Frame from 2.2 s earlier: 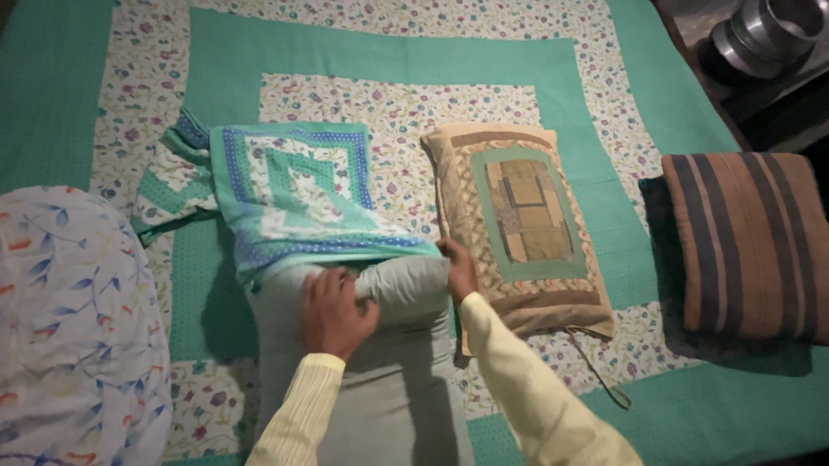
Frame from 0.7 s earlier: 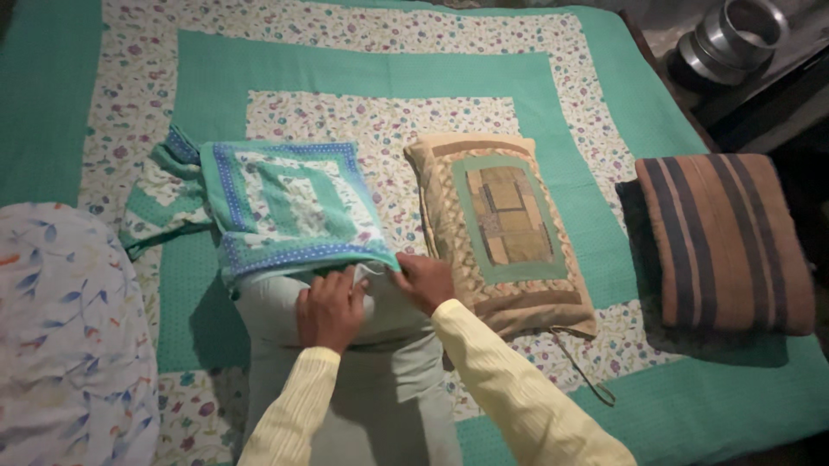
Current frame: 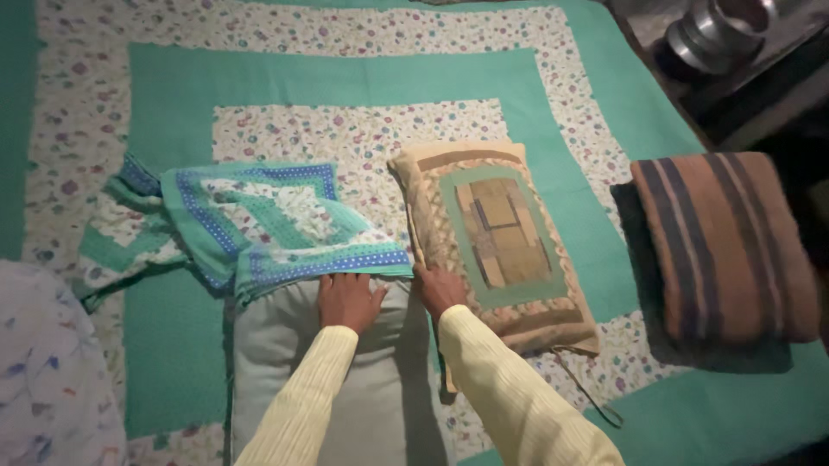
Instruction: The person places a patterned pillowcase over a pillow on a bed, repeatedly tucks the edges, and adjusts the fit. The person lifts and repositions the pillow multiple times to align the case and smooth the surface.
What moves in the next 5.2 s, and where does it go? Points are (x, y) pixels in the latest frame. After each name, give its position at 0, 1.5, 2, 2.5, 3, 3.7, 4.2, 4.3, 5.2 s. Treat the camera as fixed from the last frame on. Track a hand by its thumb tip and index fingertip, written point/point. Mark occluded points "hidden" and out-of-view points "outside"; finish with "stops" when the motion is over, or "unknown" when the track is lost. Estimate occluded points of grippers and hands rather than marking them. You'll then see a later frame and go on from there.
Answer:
grey pillow: (337, 375) (347, 387) (339, 398) (341, 391) (364, 434) outside outside outside outside
teal patterned pillowcase: (278, 223) (292, 240) (284, 251) (293, 244) (338, 249) (301, 321) (282, 321) (273, 340) (309, 254)
left hand: (385, 288)/(365, 263) (254, 335)/(253, 328) (238, 344)/(234, 343) (253, 326)/(248, 337) (303, 330)/(273, 308) outside/(277, 465) outside outside outside
right hand: (418, 278)/(419, 274) (428, 299)/(429, 288) (412, 322)/(408, 312) (430, 292)/(422, 282) (393, 353)/(413, 313) outside/(360, 433) (381, 420)/(390, 412) (402, 408)/(414, 411) (421, 322)/(416, 292)

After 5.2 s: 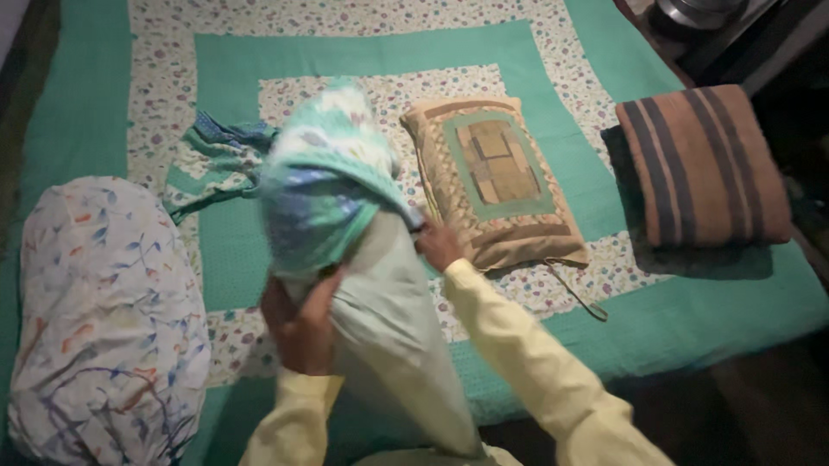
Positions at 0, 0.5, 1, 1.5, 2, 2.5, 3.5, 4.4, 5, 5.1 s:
grey pillow: (382, 317) (371, 263) (369, 291) (362, 275) (356, 276) (354, 259) (355, 286) (365, 313) (361, 264) (360, 261)
teal patterned pillowcase: (330, 175) (333, 94) (342, 160) (342, 160) (341, 166) (334, 152) (341, 175) (345, 195) (324, 143) (320, 142)
left hand: (339, 279)/(314, 257) (289, 227)/(291, 214) (298, 276)/(294, 275) (302, 229)/(300, 215) (293, 226)/(289, 224) (320, 194)/(320, 188) (285, 251)/(278, 241) (290, 298)/(282, 297) (341, 256)/(323, 257) (342, 250)/(317, 246)
right hand: (421, 241)/(416, 219) (408, 55)/(419, 28) (361, 209)/(355, 183) (401, 209)/(400, 196) (390, 196)/(391, 191) (372, 200)/(377, 177) (420, 235)/(425, 222) (435, 261)/(435, 251) (331, 223)/(330, 206) (338, 223)/(329, 205)

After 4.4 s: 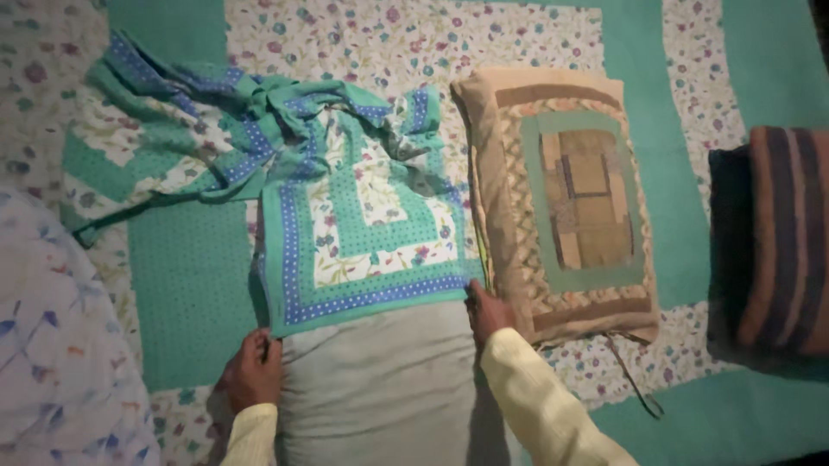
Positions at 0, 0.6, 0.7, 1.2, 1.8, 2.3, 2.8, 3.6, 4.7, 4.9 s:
grey pillow: (376, 375) (402, 403) (406, 419) (444, 432) outside (382, 360) (374, 384) (394, 413) (415, 426) (400, 419)
teal patterned pillowcase: (365, 214) (379, 255) (377, 270) (429, 341) (422, 310) (354, 242) (365, 226) (394, 275) (411, 275) (416, 278)
left hand: (275, 343)/(263, 336) (367, 367)/(334, 343) (375, 382)/(332, 351) (412, 367)/(402, 347) (450, 412)/(408, 375) (283, 337)/(260, 318) (263, 307)/(259, 298) (271, 368)/(267, 363) (376, 339)/(373, 334) (297, 307)/(286, 299)
right hand: (469, 305)/(470, 290) (365, 348)/(366, 326) (378, 362)/(369, 339) (350, 422)/(330, 398) (403, 323)/(423, 304) (409, 291)/(426, 267) (458, 284)/(465, 272) (495, 338)/(512, 324) (478, 357)/(491, 339) (499, 315)/(509, 304)

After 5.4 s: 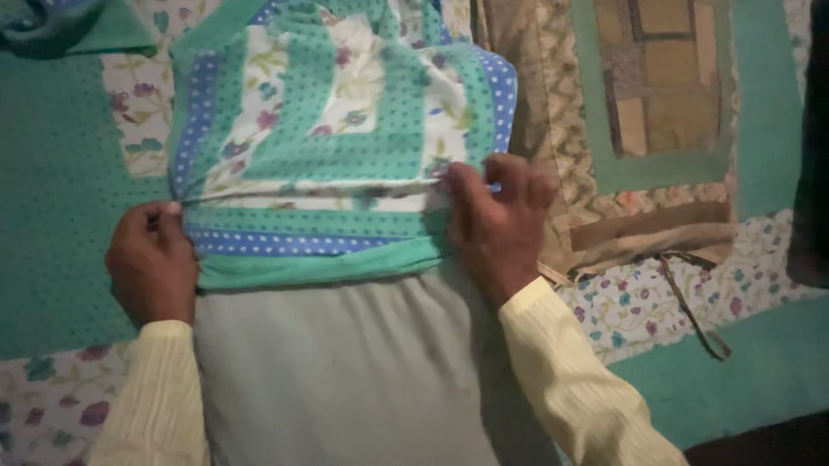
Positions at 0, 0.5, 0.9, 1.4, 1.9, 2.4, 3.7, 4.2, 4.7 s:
grey pillow: (356, 349) (350, 350) (347, 338) (353, 339) (349, 337) (336, 371) (335, 353) (357, 340) (377, 333)
teal patterned pillowcase: (343, 142) (315, 146) (320, 148) (322, 149) (327, 147) (316, 161) (296, 107) (305, 126) (333, 133)
left hand: (169, 208)/(170, 211) (156, 239)/(155, 245) (162, 263)/(159, 266) (185, 313)/(164, 301) (483, 256)/(480, 237) (504, 315)/(504, 300) (146, 255)/(158, 246) (197, 287)/(177, 268) (205, 265)/(183, 237)
right hand: (457, 189)/(457, 174) (386, 191)/(382, 164) (464, 93)/(465, 83) (448, 82)/(461, 78) (485, 272)/(501, 246) (460, 289)/(463, 291) (246, 271)/(255, 249) (255, 251)/(245, 238) (291, 232)/(275, 218)

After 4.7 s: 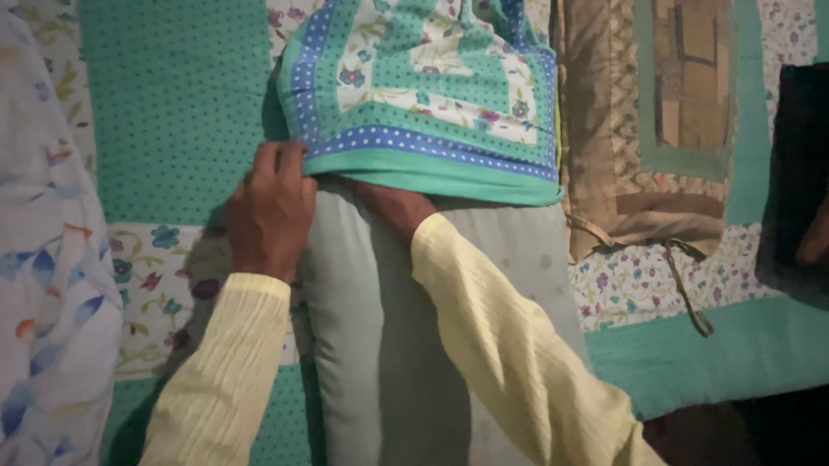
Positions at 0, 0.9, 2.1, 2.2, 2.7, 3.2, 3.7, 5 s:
grey pillow: (434, 272) (437, 298) (414, 320) (404, 317) (402, 314) (416, 301) stops
teal patterned pillowcase: (427, 84) (405, 136) (408, 92) (408, 92) (402, 72) (429, 46) (416, 40) (420, 13)
left hand: (308, 176)/(298, 144) (318, 277)/(308, 249) (317, 271)/(274, 223) (290, 249)/(244, 203) (260, 218)/(250, 196) (259, 201)/(257, 183) (294, 224)/(283, 170) (344, 182)/(350, 161)
right hand: (356, 179)/(343, 164) (381, 290)/(389, 233) (396, 308)/(403, 243) (390, 305)/(399, 244) (352, 320)/(359, 256) (360, 265)/(367, 203) (333, 227)/(332, 202) (389, 199)/(387, 151)

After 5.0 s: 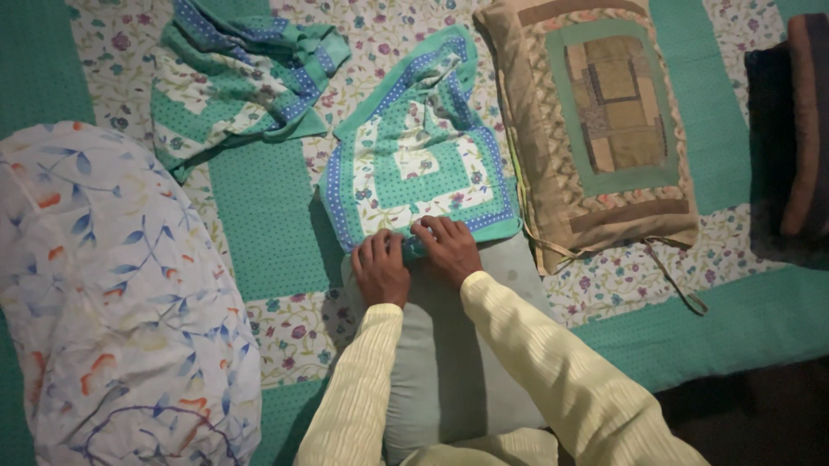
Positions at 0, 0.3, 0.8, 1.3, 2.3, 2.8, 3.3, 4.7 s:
grey pillow: (447, 311) (447, 310) (447, 312) (440, 313) (460, 325) (460, 335) (462, 317) (519, 245)
teal patterned pillowcase: (417, 155) (418, 154) (422, 151) (422, 157) (438, 161) (399, 119) (410, 120) (494, 98)
left hand: (396, 247)/(397, 235) (384, 255)/(387, 243) (388, 242)/(389, 230) (351, 264)/(352, 242) (401, 261)/(381, 246) (485, 235)/(440, 202) (473, 244)/(447, 199) (476, 226)/(462, 208)
right hand: (424, 251)/(416, 226) (434, 243)/(422, 222) (500, 234)/(501, 207) (506, 246)/(508, 225) (424, 275)/(427, 250) (485, 215)/(495, 199) (484, 182)/(485, 165) (586, 183)/(597, 160)

